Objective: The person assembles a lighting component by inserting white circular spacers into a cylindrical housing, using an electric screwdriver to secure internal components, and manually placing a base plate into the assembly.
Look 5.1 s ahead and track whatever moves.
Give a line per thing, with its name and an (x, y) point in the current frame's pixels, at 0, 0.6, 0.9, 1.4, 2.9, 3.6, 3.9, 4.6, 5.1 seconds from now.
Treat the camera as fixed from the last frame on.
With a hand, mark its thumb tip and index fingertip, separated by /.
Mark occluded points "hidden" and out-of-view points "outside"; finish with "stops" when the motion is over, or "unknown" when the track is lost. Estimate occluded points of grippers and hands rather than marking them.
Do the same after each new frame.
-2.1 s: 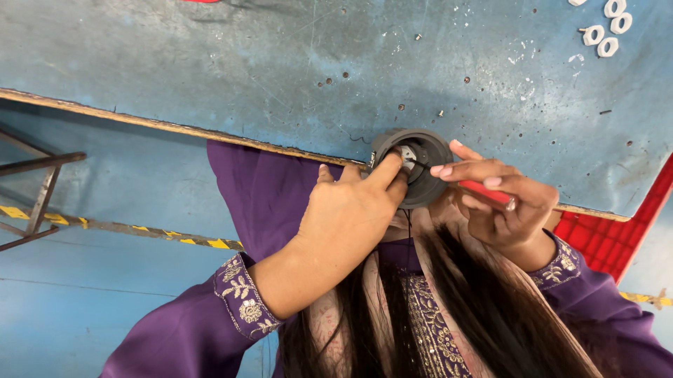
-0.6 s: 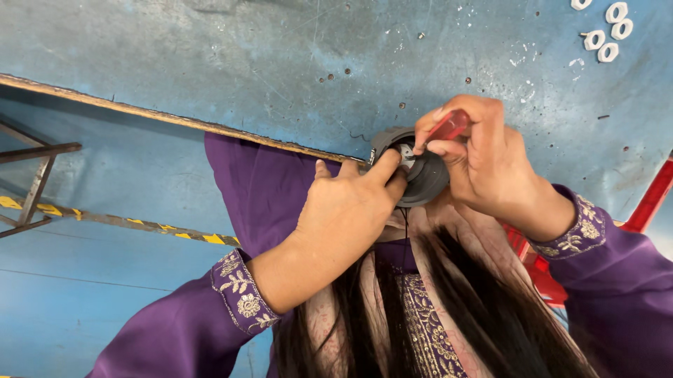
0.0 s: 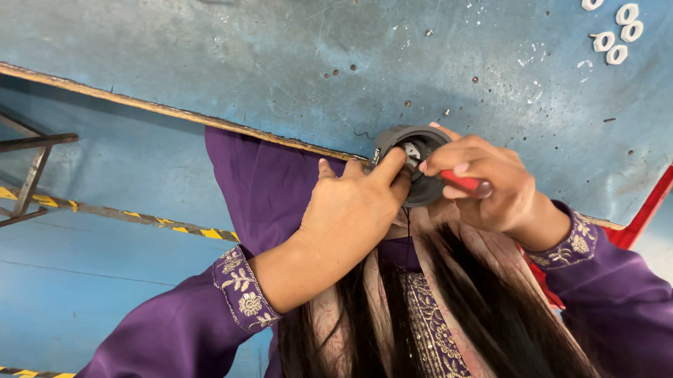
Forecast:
red-handled screwdriver: (450, 176) (429, 131) (477, 155) (481, 190) (484, 146) (457, 157) (453, 132) (486, 125) (474, 73)
left hand: (386, 197)/(391, 176) (384, 197)/(390, 178) (384, 198)/(394, 170) (382, 197)/(391, 170) (383, 191)/(393, 166) (381, 192)/(386, 174) (381, 193)/(387, 174) (373, 200)/(382, 178) (375, 196)/(378, 183)
right hand: (434, 178)/(460, 157) (420, 140)/(440, 110) (479, 166)/(500, 146) (480, 199)/(516, 193) (465, 153)/(491, 123) (441, 160)/(461, 142) (436, 133)/(461, 107) (478, 130)/(479, 128) (426, 211)/(423, 156)

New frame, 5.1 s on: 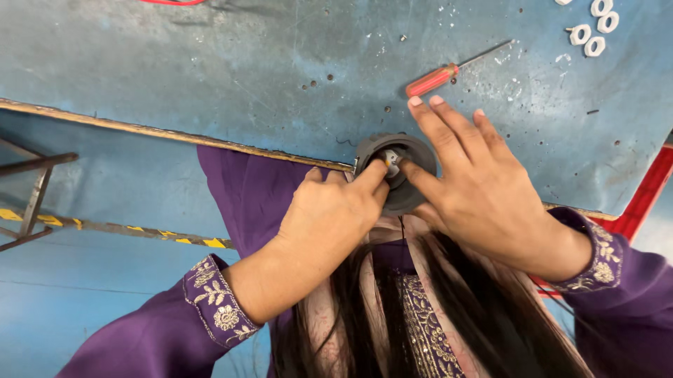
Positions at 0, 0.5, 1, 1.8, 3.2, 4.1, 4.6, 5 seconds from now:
red-handled screwdriver: (452, 70) (452, 70) (452, 70) (452, 70) (488, 209) (460, 183) (460, 170) (438, 133)
right hand: (413, 213)/(407, 159) (430, 195)/(421, 171) (428, 196)/(411, 165) (424, 191)/(411, 166) (497, 193)/(533, 202) (444, 187)/(471, 176) (445, 172)/(478, 169) (418, 144)/(439, 114)

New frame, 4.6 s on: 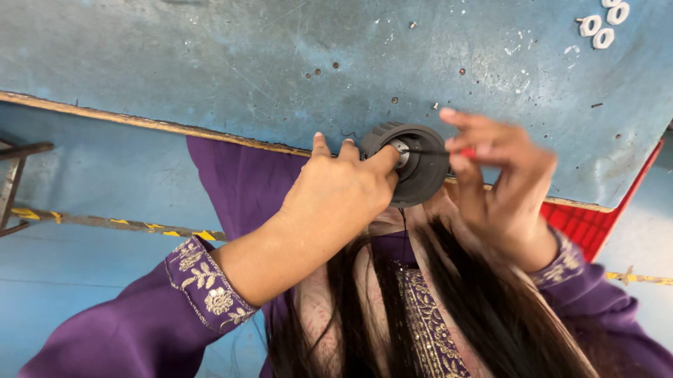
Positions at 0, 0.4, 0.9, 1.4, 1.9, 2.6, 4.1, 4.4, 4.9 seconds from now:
red-handled screwdriver: (463, 153) (441, 116) (467, 147) (466, 149) (459, 148) (427, 106) (510, 137) stops
left hand: (372, 188)/(368, 181) (371, 185)/(367, 176) (373, 183)/(368, 175) (371, 183)/(366, 178) (372, 183)/(366, 177) (374, 173)/(364, 167) (377, 186)/(370, 168) (375, 187)/(366, 179) (378, 186)/(377, 174)
right hand: (449, 154)/(486, 148) (421, 125)/(445, 92) (455, 147)/(498, 134) (450, 149)/(488, 137) (437, 140)/(467, 133) (406, 95)/(427, 81) (433, 180)/(415, 153) (428, 188)/(421, 159) (414, 181)/(460, 127)

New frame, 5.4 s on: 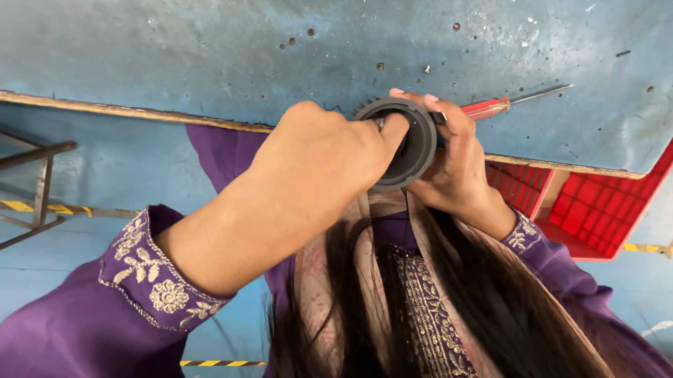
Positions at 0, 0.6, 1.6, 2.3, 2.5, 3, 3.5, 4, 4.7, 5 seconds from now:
gray finned cylindrical lamp housing: (394, 143) (392, 150) (410, 154) (403, 148) (402, 144) (399, 161) (393, 159) (398, 154) (396, 155) (387, 152)
white round LED plate with yellow center: (382, 134) (381, 136) hidden (392, 143) (393, 139) (386, 149) (385, 147) (385, 146) (385, 144) (378, 144)
left hand: (355, 160)/(375, 136) (363, 181)/(372, 153) (375, 168)/(393, 145) (366, 152)/(355, 151) (366, 151)/(353, 150) (365, 190)/(369, 170) (363, 193)/(365, 177) (358, 183)/(369, 160) (362, 183)/(368, 169) (356, 187)/(359, 176)
right hand: (380, 164)/(434, 100) (392, 160)/(421, 105) (407, 173)/(422, 146) (408, 169)/(411, 148) (411, 169)/(409, 147) (418, 187)/(400, 147) (419, 183)/(402, 152) (394, 181)/(399, 147) (404, 188)/(406, 151) (486, 105)/(499, 76)

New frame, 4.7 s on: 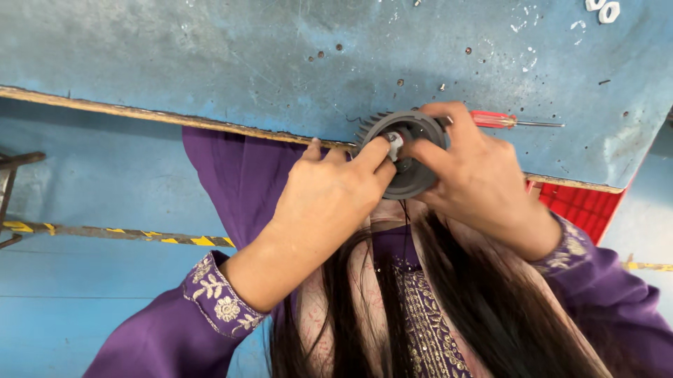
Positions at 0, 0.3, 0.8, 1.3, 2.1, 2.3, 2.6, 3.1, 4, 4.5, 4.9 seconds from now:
gray finned cylindrical lamp housing: (403, 154) (393, 152) (383, 143) (383, 142) (377, 141) (377, 140) (373, 140) (373, 139) (379, 146) (388, 146) (399, 158)
red-handled screwdriver: (511, 122) (502, 118) (484, 113) (447, 136) (416, 104) (414, 96) (410, 119) (426, 134) (427, 121) (431, 154) (434, 175)
white round LED plate with yellow center: (392, 145) (384, 145) (376, 135) (372, 135) (365, 134) (365, 132) (364, 132) (365, 130) (371, 136) (381, 140) (391, 159)
left hand: (371, 180)/(376, 167) (364, 184)/(366, 174) (357, 179)/(360, 161) (358, 179)/(359, 168) (358, 180)/(354, 166) (358, 180)/(356, 165) (357, 178)/(355, 160) (359, 176)/(358, 163) (355, 183)/(352, 170) (355, 172)/(353, 162) (355, 172)/(352, 168)
right hand: (408, 186)/(412, 151) (480, 113)/(493, 88) (475, 113)/(487, 97) (456, 138)/(476, 116) (402, 86)/(412, 70) (385, 90)/(388, 60) (390, 116)/(391, 98) (402, 123)/(424, 131) (418, 121)/(449, 102) (408, 190)/(409, 150) (420, 190)/(414, 159)

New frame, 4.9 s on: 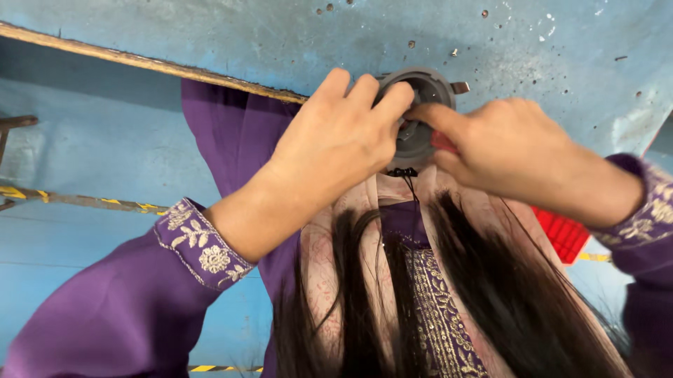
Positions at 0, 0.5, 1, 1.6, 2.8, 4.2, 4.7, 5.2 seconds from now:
gray finned cylindrical lamp housing: (413, 116) (414, 114) (409, 111) (398, 124) (424, 164) (376, 94) stops
red-handled screwdriver: (446, 143) (443, 139) (437, 136) hidden (492, 150) (426, 124) (428, 127) (428, 111)
white round LED plate with yellow center: (405, 118) (406, 118) (400, 104) (386, 108) (405, 161) (375, 85) stops
left hand: (367, 129)/(364, 124) (369, 126)/(362, 121) (366, 131)/(361, 126) (366, 151)/(367, 145) (411, 192)/(388, 119) (338, 121)/(363, 73) (341, 130)/(365, 90) (349, 122)/(367, 100)
right hand: (433, 153)/(428, 120) (434, 147)/(428, 117) (431, 144)/(418, 114) (445, 132)/(417, 119) (432, 197)/(434, 128) (379, 127)/(402, 78) (383, 130)/(402, 78) (389, 136)/(393, 79)

